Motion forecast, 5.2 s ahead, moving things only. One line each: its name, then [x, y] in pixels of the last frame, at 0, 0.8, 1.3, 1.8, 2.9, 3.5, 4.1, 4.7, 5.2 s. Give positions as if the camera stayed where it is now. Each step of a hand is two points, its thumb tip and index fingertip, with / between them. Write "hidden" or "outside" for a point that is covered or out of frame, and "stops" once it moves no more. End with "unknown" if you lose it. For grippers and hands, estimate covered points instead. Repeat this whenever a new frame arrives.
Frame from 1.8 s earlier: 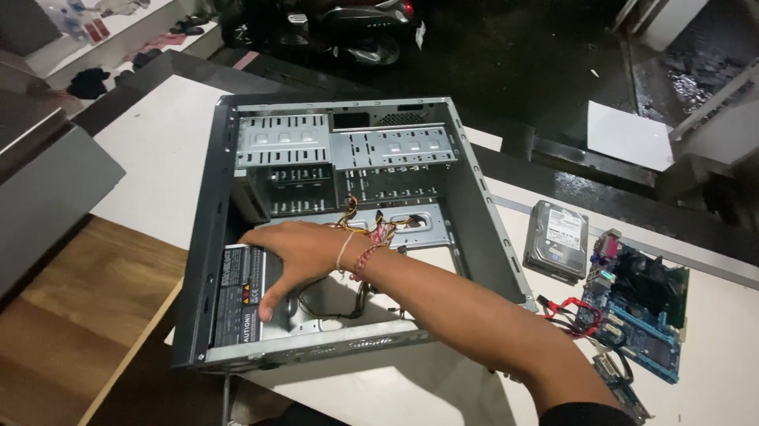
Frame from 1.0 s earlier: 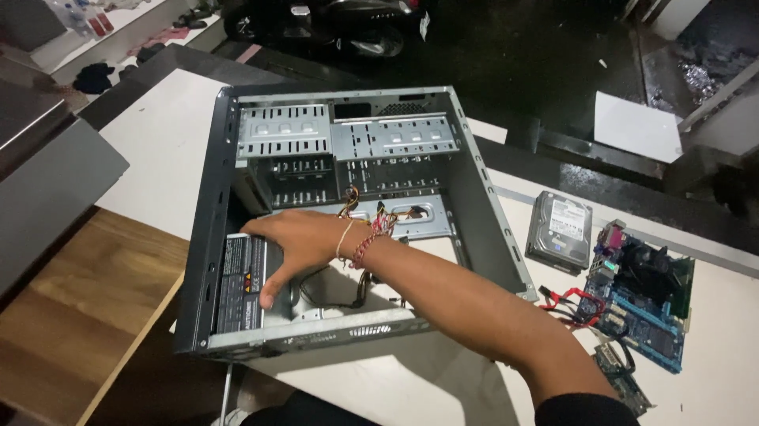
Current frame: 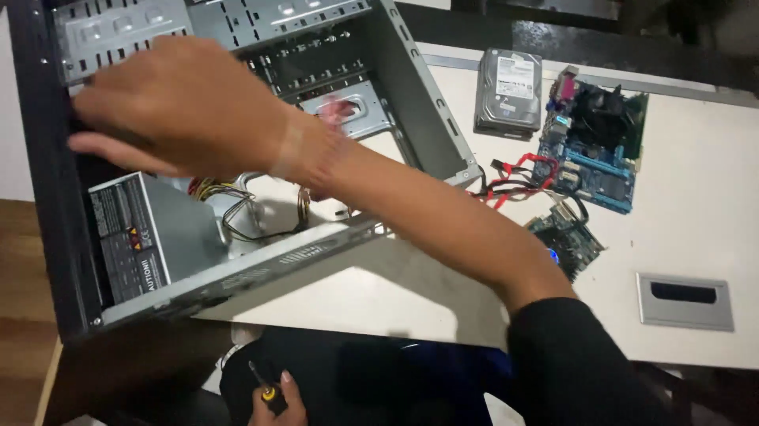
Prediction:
black and yellow screwdriver: [267, 392] [270, 392] [267, 392] [263, 391] [264, 390] hidden hidden [193, 124] [212, 82]
small dark screw: hidden hidden hidden hidden hidden [458, 194] [409, 169] [347, 79] [347, 44]
right hand: [72, 139]/[117, 125] [465, 246]/[464, 235] [471, 243]/[469, 233] [478, 241]/[475, 235] [467, 245]/[464, 245] [455, 196]/[438, 200] [383, 168]/[388, 177] [356, 84]/[343, 86] [354, 50]/[342, 51]

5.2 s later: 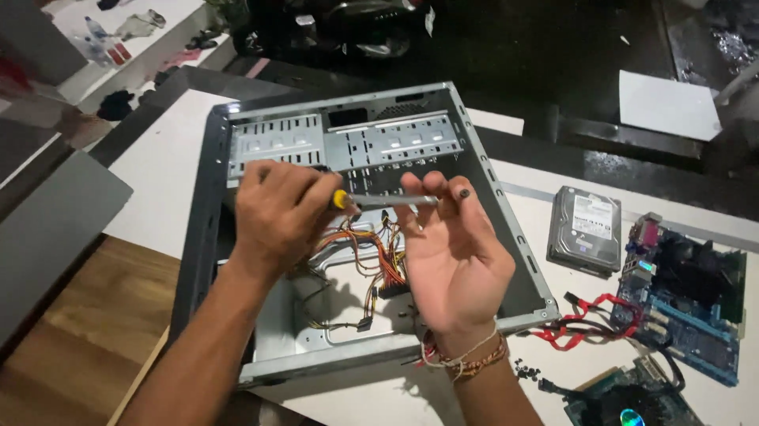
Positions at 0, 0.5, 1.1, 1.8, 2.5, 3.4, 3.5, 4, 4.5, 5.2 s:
black and yellow screwdriver: [343, 199] [326, 195] [317, 195] [320, 191] [336, 198] outside outside outside outside outside
small dark screw: [464, 194] [437, 206] [430, 211] [423, 205] [423, 186] [166, 392] hidden hidden hidden hidden
left hand: [359, 201]/[338, 178] [314, 166]/[321, 167] [282, 167]/[311, 161] [295, 162]/[315, 161] [343, 212]/[330, 180] outside outside outside outside outside
right hand: [467, 199]/[458, 199] [444, 208]/[431, 206] [435, 215]/[425, 212] [430, 206]/[426, 206] [361, 249]/[405, 188] [211, 289]/[231, 262] [210, 289]/[230, 264] [209, 287]/[231, 270] [217, 274]/[225, 262] [215, 271]/[224, 269]

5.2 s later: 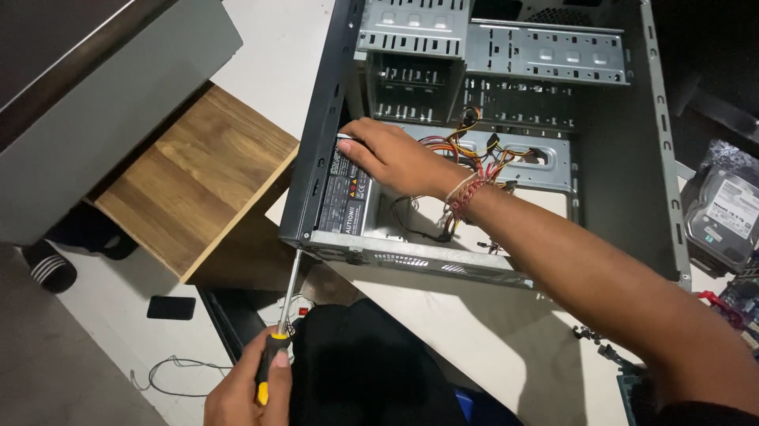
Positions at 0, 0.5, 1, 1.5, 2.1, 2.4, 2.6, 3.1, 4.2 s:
left hand: [285, 353]/[278, 331] [294, 353]/[283, 329] [297, 353]/[279, 327] [292, 351]/[283, 327] [295, 353]/[276, 328] [302, 348]/[273, 326] [282, 353]/[278, 331] [303, 347]/[277, 332] unknown
right hand: [343, 144]/[340, 147] [349, 137]/[354, 156] [353, 143]/[356, 130] [346, 146]/[363, 142] [341, 160]/[346, 135] [343, 156]/[346, 136] stops

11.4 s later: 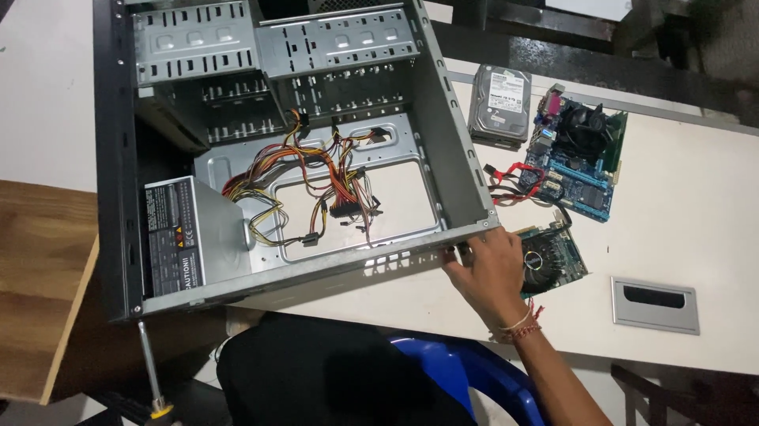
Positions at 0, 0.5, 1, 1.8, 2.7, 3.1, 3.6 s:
black and yellow screwdriver: hidden hidden hidden [171, 403] [173, 404] [175, 400] [155, 408]
right hand: [450, 258]/[460, 250] [454, 255]/[462, 243] [371, 280]/[377, 254] [150, 242]/[150, 176] [160, 263]/[151, 173] stops

